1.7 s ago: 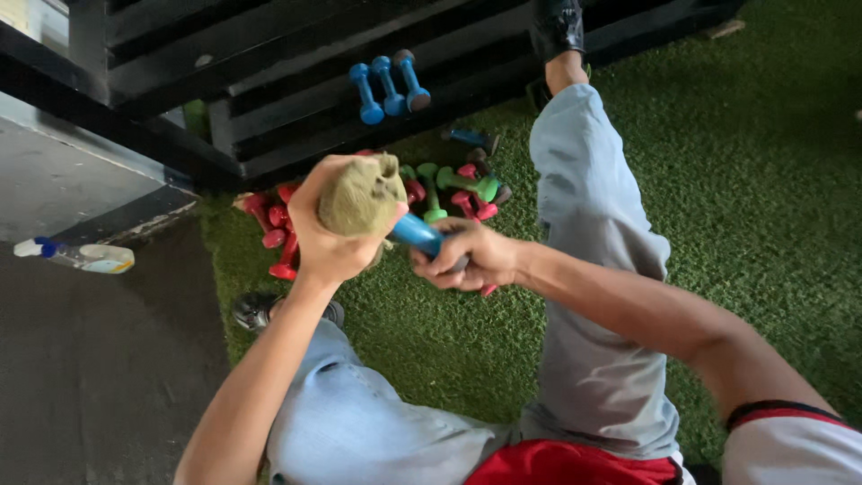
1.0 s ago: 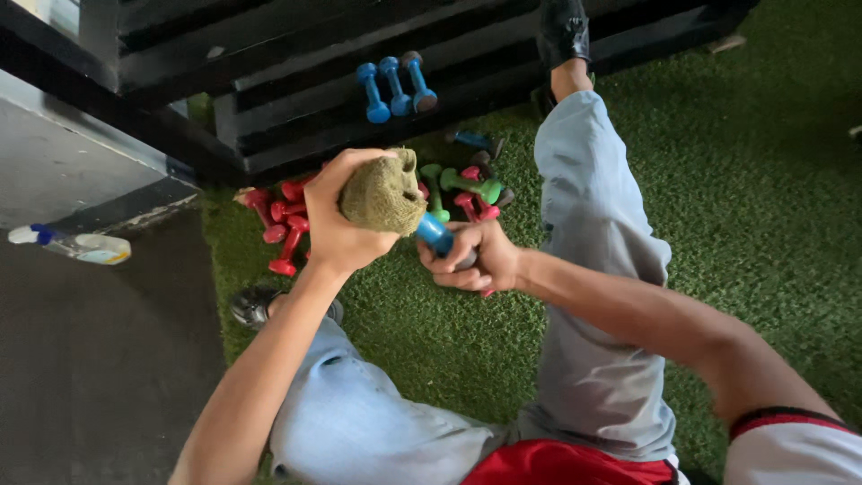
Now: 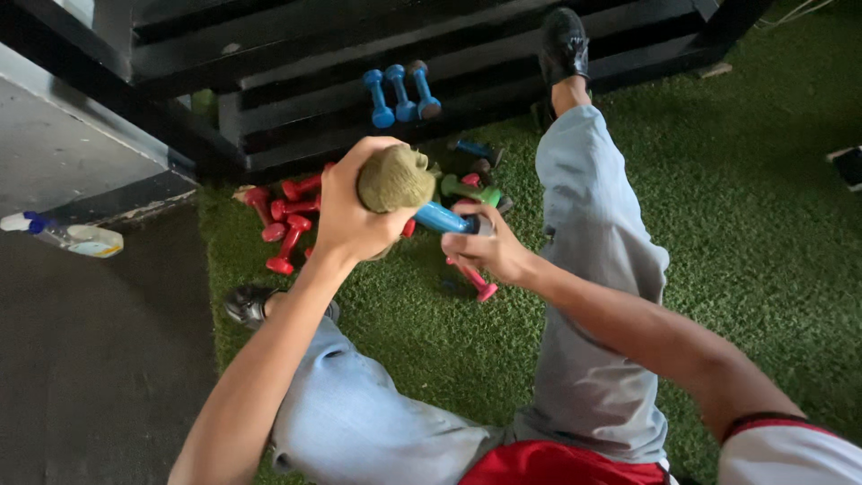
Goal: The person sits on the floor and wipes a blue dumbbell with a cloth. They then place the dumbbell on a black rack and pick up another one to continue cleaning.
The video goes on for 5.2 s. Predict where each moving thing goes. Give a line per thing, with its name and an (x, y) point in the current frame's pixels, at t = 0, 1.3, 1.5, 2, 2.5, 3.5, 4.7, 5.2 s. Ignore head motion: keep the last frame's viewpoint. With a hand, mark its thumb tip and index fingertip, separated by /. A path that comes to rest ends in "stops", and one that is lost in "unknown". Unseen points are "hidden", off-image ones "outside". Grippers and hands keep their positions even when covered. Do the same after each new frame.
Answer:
blue dumbbell with dark gray ends: (434, 216) (435, 201) (429, 199) (431, 213) (434, 209) (446, 222) (433, 239) (456, 196)
olive green cloth: (396, 179) (402, 203) (400, 205) (398, 204) (384, 205) (358, 173) (393, 173) (399, 204)
left hand: (416, 202)/(411, 159) (424, 222)/(442, 230) (416, 187)/(414, 186) (435, 198)/(424, 189) (401, 188)/(420, 184) (390, 150)/(344, 143) (445, 203)/(428, 196) (381, 163)/(421, 182)
right hand: (440, 252)/(453, 240) (462, 247)/(446, 247) (456, 233)/(438, 262) (427, 246)/(429, 261) (447, 242)/(446, 261) (460, 255)/(429, 217) (448, 265)/(419, 242) (474, 230)/(449, 195)

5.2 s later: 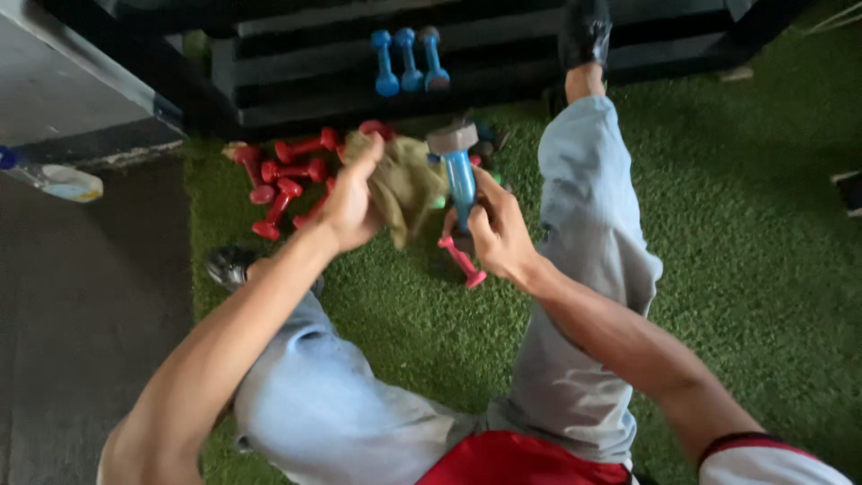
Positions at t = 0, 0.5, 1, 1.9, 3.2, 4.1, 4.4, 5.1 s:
blue dumbbell with dark gray ends: (459, 179) (409, 182) (395, 178) (436, 137) (410, 153) (425, 165) (422, 168) (409, 163)
olive green cloth: (397, 182) (409, 200) (394, 159) (292, 124) (339, 135) (365, 163) (352, 145) (344, 141)
left hand: (383, 135)/(424, 159) (453, 187)/(437, 198) (417, 210)/(395, 207) (308, 98)/(303, 100) (409, 165)/(387, 165) (413, 174)/(392, 135) (415, 187)/(407, 179) (379, 124)/(385, 155)
right hand: (474, 217)/(452, 177) (439, 260)/(427, 229) (373, 171)/(395, 179) (479, 119)/(471, 117) (445, 132)/(443, 148) (453, 149)/(454, 161) (459, 167)/(448, 168) (449, 164)/(451, 174)

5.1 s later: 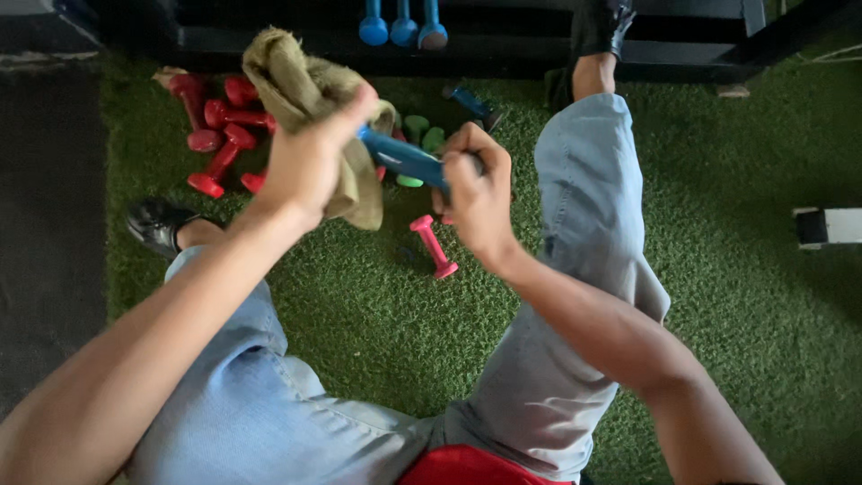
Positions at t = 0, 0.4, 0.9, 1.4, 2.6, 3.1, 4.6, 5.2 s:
blue dumbbell with dark gray ends: (401, 156) (384, 164) (386, 162) (389, 125) (339, 129) (342, 155) (369, 174) (427, 154)
olive green cloth: (318, 115) (299, 108) (307, 111) (376, 144) (319, 154) (321, 177) (328, 183) (334, 135)
left hand: (369, 100)/(370, 141) (359, 127)/(347, 120) (357, 125)/(334, 81) (399, 105)/(392, 116) (297, 86)/(324, 97) (216, 75)/(343, 121) (292, 88)/(394, 118) (398, 120)/(400, 88)
right hand: (451, 165)/(451, 178) (424, 188)/(434, 189) (390, 201)/(402, 216) (398, 196)/(407, 147) (385, 199)/(391, 207) (363, 228)/(393, 215) (406, 186)/(384, 239) (454, 209)/(442, 227)

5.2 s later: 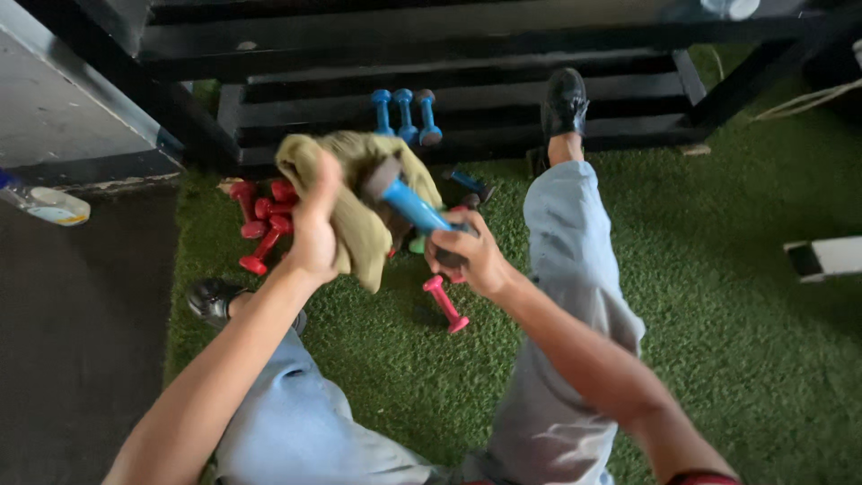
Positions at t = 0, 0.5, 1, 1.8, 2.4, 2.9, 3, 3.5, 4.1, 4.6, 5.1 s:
blue dumbbell with dark gray ends: (418, 212) (461, 230) (439, 234) (440, 244) (436, 251) (435, 251) (434, 250) (434, 249) (434, 223) (421, 221) (419, 222)
olive green cloth: (353, 199) (458, 181) (406, 198) (407, 216) (400, 255) (397, 251) (397, 251) (396, 248) (372, 194) (347, 203) (352, 190)
left hand: (390, 186)/(393, 170) (487, 220)/(466, 167) (447, 224)/(428, 207) (437, 246)/(433, 213) (435, 248)/(444, 238) (431, 244)/(441, 237) (432, 244)/(442, 237) (430, 241)/(438, 237) (429, 195)/(406, 192) (402, 194)/(389, 186) (423, 206)/(394, 201)
right hand: (439, 247)/(434, 263) (469, 250)/(459, 268) (457, 259)/(448, 274) (464, 248)/(460, 276) (460, 273)/(447, 287) (460, 272)/(445, 284) (461, 271)/(445, 288) (461, 269)/(447, 286) (430, 263)/(441, 253) (448, 231)/(443, 260) (436, 246)/(447, 265)

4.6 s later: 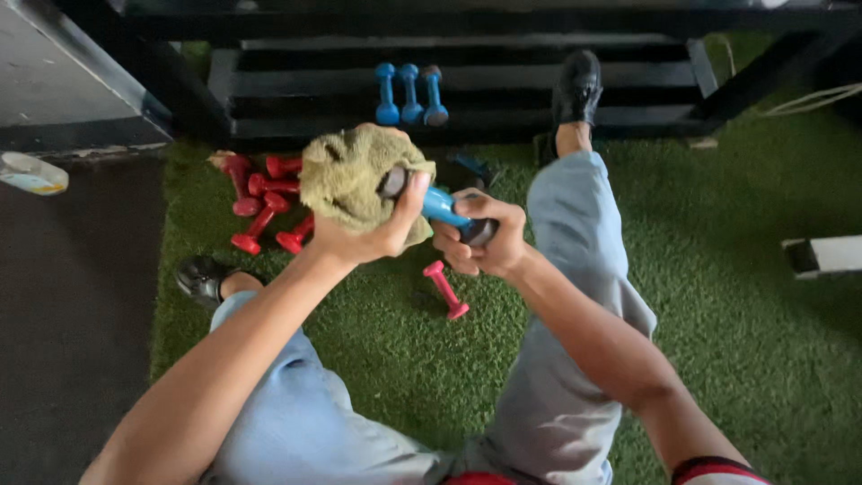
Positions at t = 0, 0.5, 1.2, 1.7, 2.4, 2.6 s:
blue dumbbell with dark gray ends: (436, 205) (434, 205) (424, 217) (416, 210) (445, 218) (451, 198)
olive green cloth: (358, 182) (363, 168) (345, 181) (349, 170) (384, 177) (401, 180)
left hand: (419, 175)/(403, 165) (441, 188)/(408, 181) (397, 165)/(373, 148) (414, 170)/(373, 142) (420, 193)/(418, 207) (341, 122)/(413, 116)
right hand: (464, 216)/(455, 247) (450, 232)/(460, 252) (453, 215)/(449, 256) (426, 237)/(439, 242) (445, 249)/(452, 253) (452, 227)/(454, 239)

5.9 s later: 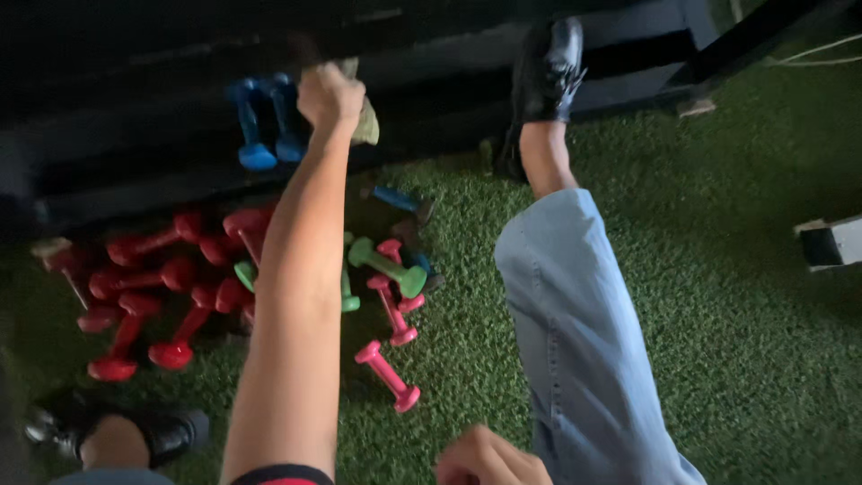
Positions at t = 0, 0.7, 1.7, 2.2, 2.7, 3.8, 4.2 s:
blue dumbbell with dark gray ends: hidden (362, 117) (349, 106) (336, 108) (336, 108) (316, 110) (316, 108)
olive green cloth: (358, 110) (353, 99) (287, 200) (233, 306) (266, 442) (263, 378) (260, 384)
left hand: (354, 87)/(342, 89) (350, 92)/(329, 69) (301, 220)/(291, 162) (229, 337)/(229, 307) (253, 476)/(247, 462) (271, 405)/(255, 398) (271, 409)/(256, 397)
right hand: (445, 476)/outside (365, 194)/(384, 151) (368, 166)/(341, 116) (365, 203)/(388, 155) (346, 181)/(357, 133) (294, 151)/(298, 128) (293, 142)/(288, 121)

